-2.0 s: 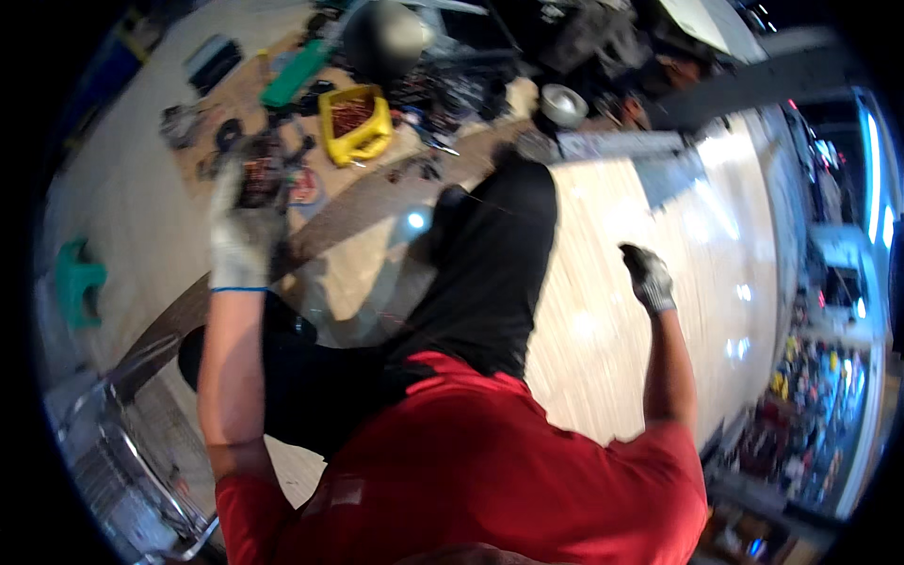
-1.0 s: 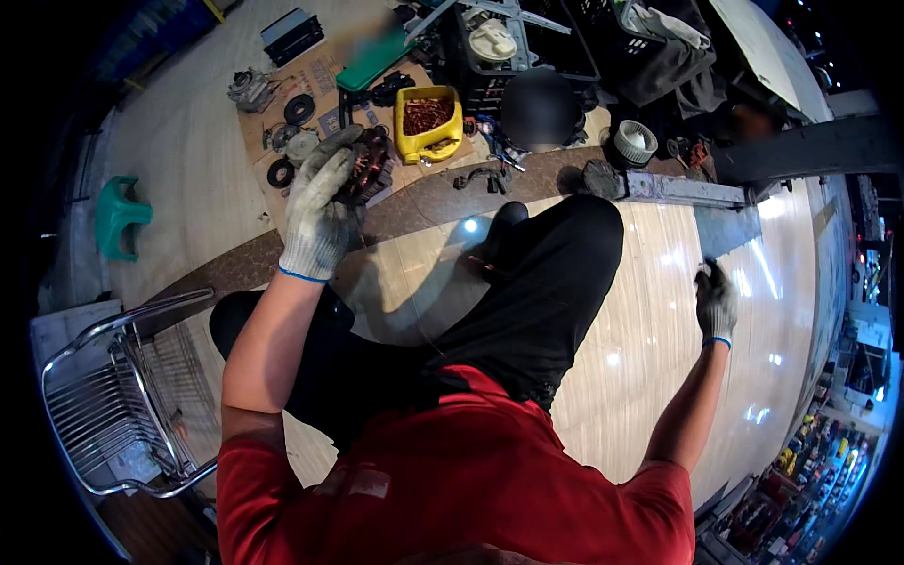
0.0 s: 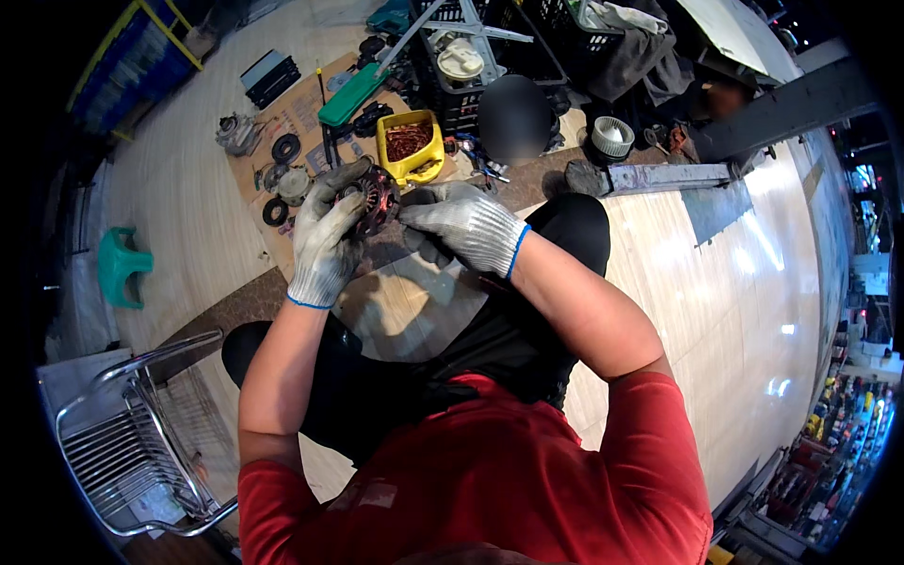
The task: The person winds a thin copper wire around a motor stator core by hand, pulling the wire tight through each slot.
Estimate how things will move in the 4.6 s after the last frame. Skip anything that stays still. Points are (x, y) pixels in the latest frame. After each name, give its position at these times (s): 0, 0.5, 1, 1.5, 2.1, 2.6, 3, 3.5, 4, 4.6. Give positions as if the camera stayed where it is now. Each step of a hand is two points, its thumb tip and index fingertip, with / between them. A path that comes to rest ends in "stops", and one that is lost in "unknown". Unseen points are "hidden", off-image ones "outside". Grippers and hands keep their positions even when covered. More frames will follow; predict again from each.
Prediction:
round motor stator with copper windings: (371, 201) (347, 194) (323, 190) (379, 199) (389, 213) (373, 194) (367, 195) (372, 200) (358, 192) (348, 192)
thin copper wire: hidden (531, 217) (522, 236) (512, 281) hidden hidden hidden hidden (526, 214) (538, 225)
left hand: (355, 192)/(361, 167) (315, 183)/(335, 159) (297, 181)/(320, 160) (362, 191)/(369, 168) (388, 217)/(390, 179) (365, 177)/(362, 164) (353, 178)/(355, 164) (356, 186)/(357, 171) (332, 181)/(343, 161) (323, 176)/(336, 159)
right hand: (405, 221)/(401, 232) (626, 249)/(618, 237) (702, 308)/(698, 305) (681, 244)/(689, 223) (433, 198)/(430, 187) (475, 262)/(469, 246) (469, 264)/(476, 197) (409, 231)/(409, 219) (640, 255)/(633, 243) (745, 312)/(742, 308)

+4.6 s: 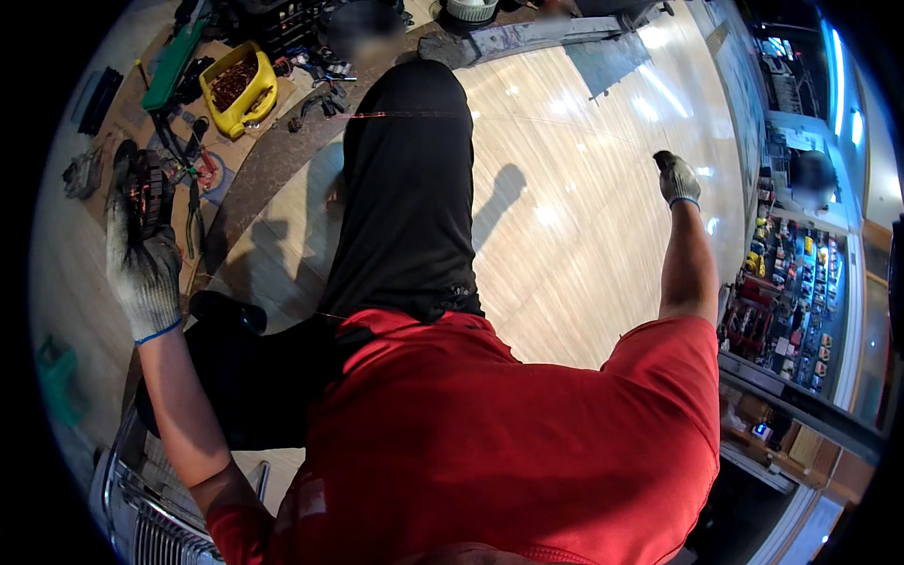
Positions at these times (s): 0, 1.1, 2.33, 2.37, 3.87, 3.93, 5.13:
round motor stator with copper windings: (147, 195) (169, 193) (141, 191) (140, 191) (149, 196) (167, 192) (158, 194)
thin copper wire: (395, 114) hidden hidden hidden (288, 128) (362, 121) hidden
left hand: (113, 200)/(126, 167) (149, 196)/(153, 157) (122, 191)/(121, 168) (120, 192)/(121, 169) (148, 200)/(148, 160) (142, 197)/(144, 160) (128, 204)/(142, 168)
right hand: (663, 159)/(658, 154) (208, 194)/(209, 139) (490, 81)/(475, 64) (507, 85)/(493, 71) (371, 142)/(368, 140) (430, 132)/(427, 130) (636, 176)/(639, 181)

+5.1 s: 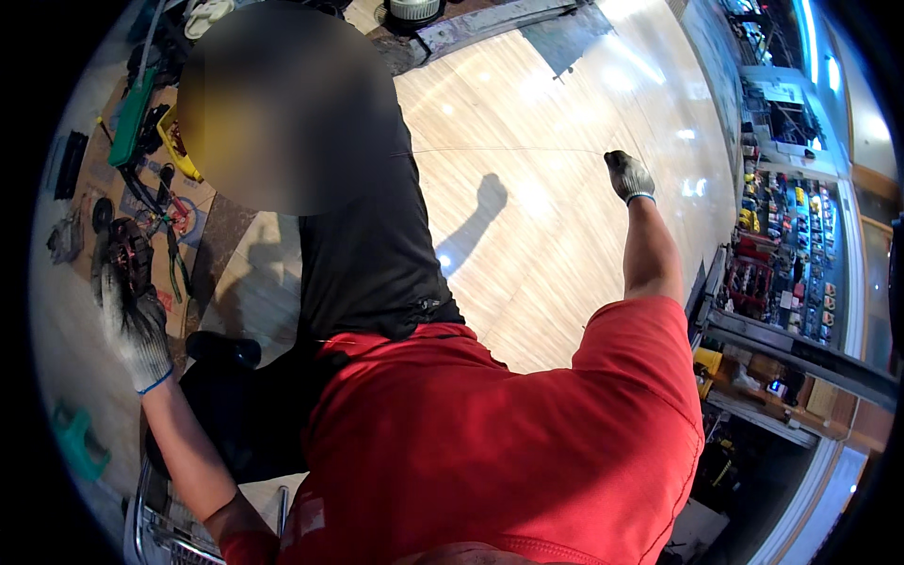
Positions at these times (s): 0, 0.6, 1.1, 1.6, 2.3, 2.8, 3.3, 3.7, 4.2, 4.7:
round motor stator with copper windings: (130, 258) (138, 261) (137, 279) (133, 253) (130, 257) (126, 253) (126, 264) (124, 266) (127, 266) (136, 258)
thin copper wire: hidden (276, 207) hidden hidden hidden (249, 202) (327, 136) (357, 151) (334, 213) (265, 245)
left hand: (105, 274)/(111, 237) (122, 270)/(123, 230) (136, 290)/(126, 239) (114, 252)/(114, 230) (121, 251)/(115, 227) (110, 259)/(102, 236) (103, 276)/(101, 249) (103, 281)/(105, 250) (106, 276)/(108, 241) (120, 267)/(119, 233)
right hand: (606, 154)/(611, 158) (377, 99)/(375, 56) (170, 208)/(171, 188) (259, 248)/(234, 220) (162, 269)/(162, 276) (282, 217)/(284, 198) (526, 121)/(520, 120) (592, 155)/(587, 157) (623, 184)/(626, 168) (251, 174)/(237, 106)

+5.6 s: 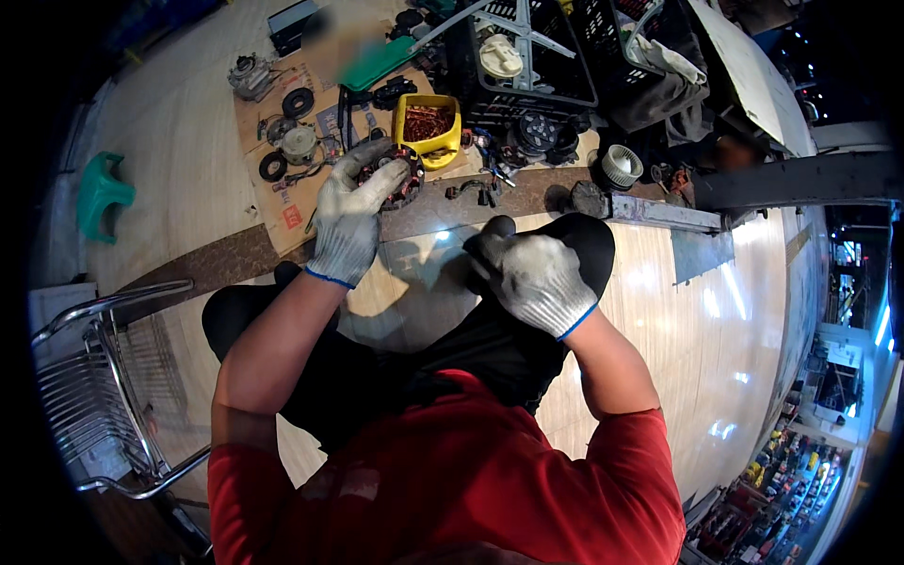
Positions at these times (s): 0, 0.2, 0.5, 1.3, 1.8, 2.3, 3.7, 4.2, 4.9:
round motor stator with copper windings: (393, 177) (400, 180) (405, 183) (396, 180) (369, 170) (356, 171) (420, 206) (416, 197) (389, 172)
left hand: (402, 163)/(394, 147) (411, 172)/(399, 150) (416, 178)/(405, 152) (372, 163)/(377, 148) (349, 153)/(365, 134) (338, 155)/(355, 140) (419, 206)/(426, 168) (425, 203)/(421, 167) (386, 162)/(376, 142)
right hand: (484, 262)/(483, 239) (482, 272)/(488, 225) (446, 244)/(451, 210) (448, 229)/(437, 231) (625, 298)/(626, 287) (704, 369)/(700, 362) (449, 212)/(447, 216) (484, 226)/(485, 210) (504, 275)/(513, 262)

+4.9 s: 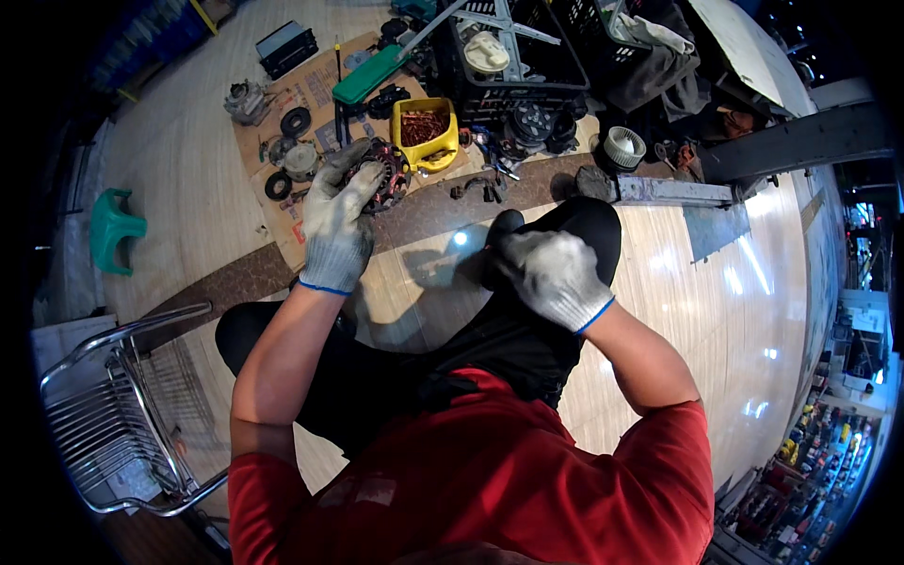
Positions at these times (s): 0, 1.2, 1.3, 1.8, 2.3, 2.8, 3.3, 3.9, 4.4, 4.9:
round motor stator with copper windings: (380, 175) (378, 176) (384, 179) (395, 166) (395, 178) (388, 180) (391, 176) (396, 184) (410, 206) (413, 194)
left hand: (375, 166)/(365, 148) (356, 162)/(366, 146) (358, 163)/(375, 146) (361, 159)/(376, 139) (365, 158)/(385, 147) (367, 152)/(389, 151) (384, 148)/(384, 148) (403, 168)/(394, 155) (408, 176)/(414, 163) (417, 170)/(421, 161)
right hand: (506, 265)/(515, 252) (462, 246)/(471, 185) (429, 230)/(446, 175) (413, 173)/(420, 172) (437, 200)/(412, 175) (422, 200)/(422, 190) (439, 223)/(441, 205) (450, 218)/(457, 207) (472, 213)/(475, 199) (473, 263)/(482, 249)

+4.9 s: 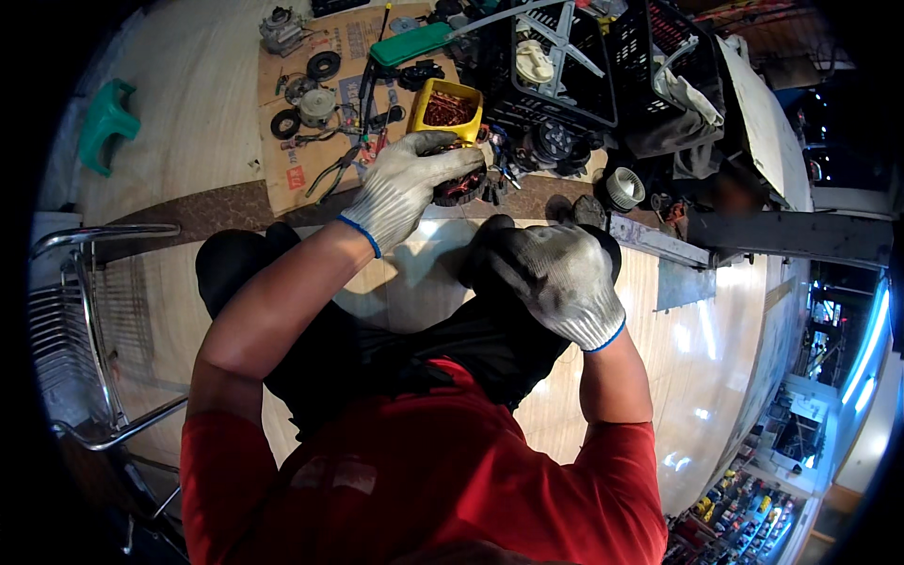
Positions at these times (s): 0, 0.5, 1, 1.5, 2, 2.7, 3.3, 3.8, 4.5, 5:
round motor stator with copper windings: (455, 174) (471, 160) (484, 173) (475, 166) (458, 146) (463, 158) (464, 156) (427, 146) (456, 184) (463, 179)
thin copper wire: hidden hidden hidden (577, 258) (581, 251) (587, 242) (582, 275) (545, 254) (578, 267) hidden
left hand: (473, 152)/(469, 144) (471, 132)/(476, 122) (479, 147)/(485, 128) (478, 135)/(472, 126) (448, 122)/(459, 112) (447, 131)/(476, 118) (471, 143)/(468, 120) (416, 119)/(428, 116) (442, 166)/(449, 139) (476, 179)/(464, 136)
right hand: (501, 258)/(513, 247) (530, 252)/(541, 237) (584, 252)/(589, 233) (514, 302)/(516, 295) (562, 284)/(573, 276) (600, 258)/(610, 245) (649, 275)/(654, 260) (703, 416)/(701, 413) (607, 463)/(613, 456) (488, 245)/(503, 222)

